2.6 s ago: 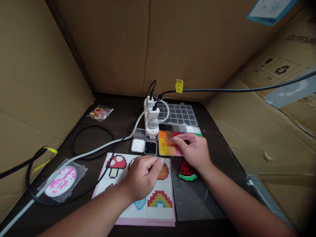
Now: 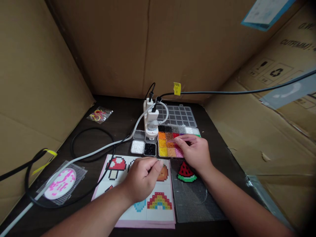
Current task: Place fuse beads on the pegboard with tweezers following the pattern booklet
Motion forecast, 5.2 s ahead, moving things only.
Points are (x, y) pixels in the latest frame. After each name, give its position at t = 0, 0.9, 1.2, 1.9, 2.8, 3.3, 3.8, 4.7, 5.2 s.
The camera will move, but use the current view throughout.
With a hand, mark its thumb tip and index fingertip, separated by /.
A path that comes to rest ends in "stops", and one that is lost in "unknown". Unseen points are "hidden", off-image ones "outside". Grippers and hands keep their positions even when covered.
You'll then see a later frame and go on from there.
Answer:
pink tweezers: (181, 140) (187, 138) (234, 143) (230, 176) (229, 174) (229, 175) (227, 149) (176, 141) (176, 142)
right hand: (174, 137)/(175, 140) (180, 135)/(181, 137) (223, 138)/(220, 139) (226, 171)/(223, 171) (223, 169)/(218, 170) (224, 169)/(220, 170) (209, 144)/(208, 144) (171, 139)/(171, 141) (171, 139)/(170, 141)

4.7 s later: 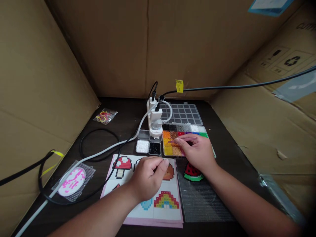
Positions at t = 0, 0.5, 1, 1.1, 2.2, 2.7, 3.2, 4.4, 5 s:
pink tweezers: (181, 140) (181, 140) (247, 143) (256, 163) (241, 174) (242, 175) (248, 157) (183, 141) (184, 141)
right hand: (175, 137)/(176, 139) (175, 138)/(175, 140) (233, 139)/(230, 138) (246, 157)/(245, 158) (234, 169)/(231, 169) (235, 169)/(231, 169) (236, 153)/(234, 152) (177, 139)/(178, 141) (177, 138)/(178, 141)

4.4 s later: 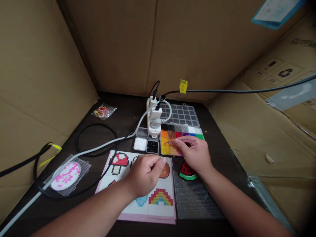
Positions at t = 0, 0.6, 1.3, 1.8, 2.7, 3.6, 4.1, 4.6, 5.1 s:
pink tweezers: (181, 141) (182, 141) (181, 140) (181, 140) (238, 145) (233, 175) (234, 175) (206, 156) (182, 139)
right hand: (175, 139)/(175, 141) (175, 138)/(176, 140) (174, 137)/(175, 139) (174, 137)/(175, 139) (227, 140)/(224, 140) (227, 170)/(224, 170) (228, 170)/(225, 171) unknown

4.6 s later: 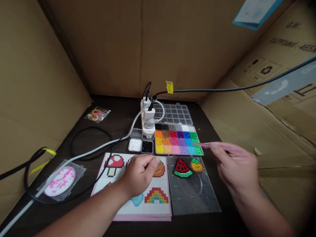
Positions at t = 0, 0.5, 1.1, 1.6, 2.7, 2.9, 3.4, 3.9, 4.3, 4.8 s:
pink tweezers: (199, 153) (175, 138) (174, 138) (175, 138) (175, 137) (175, 137) (175, 138) (175, 138) (190, 136) (233, 168)

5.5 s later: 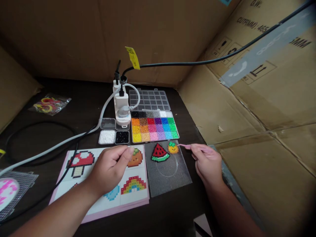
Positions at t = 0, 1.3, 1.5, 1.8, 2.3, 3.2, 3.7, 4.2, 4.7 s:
pink tweezers: (195, 147) (197, 145) (180, 136) (153, 120) (151, 124) (196, 129) (195, 147) stops

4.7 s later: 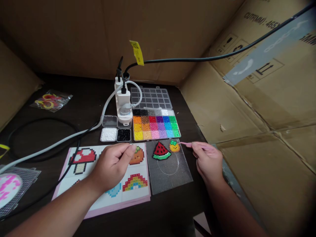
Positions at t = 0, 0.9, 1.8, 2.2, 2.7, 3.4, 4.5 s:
pink tweezers: (197, 145) (206, 141) (209, 169) (204, 168) (205, 166) (209, 160) (216, 155)
left hand: (134, 147)/(125, 162) (135, 146)/(125, 163) (132, 145)/(124, 163) (122, 143)/(117, 163) (113, 141)/(110, 161) (151, 187)/(137, 206) (125, 217)/(130, 198)
right hand: (192, 142)/(190, 144) (207, 138)/(203, 140) (212, 154)/(211, 161) (204, 154)/(204, 161) (206, 153)/(205, 159) (212, 148)/(212, 157) (220, 147)/(220, 153)

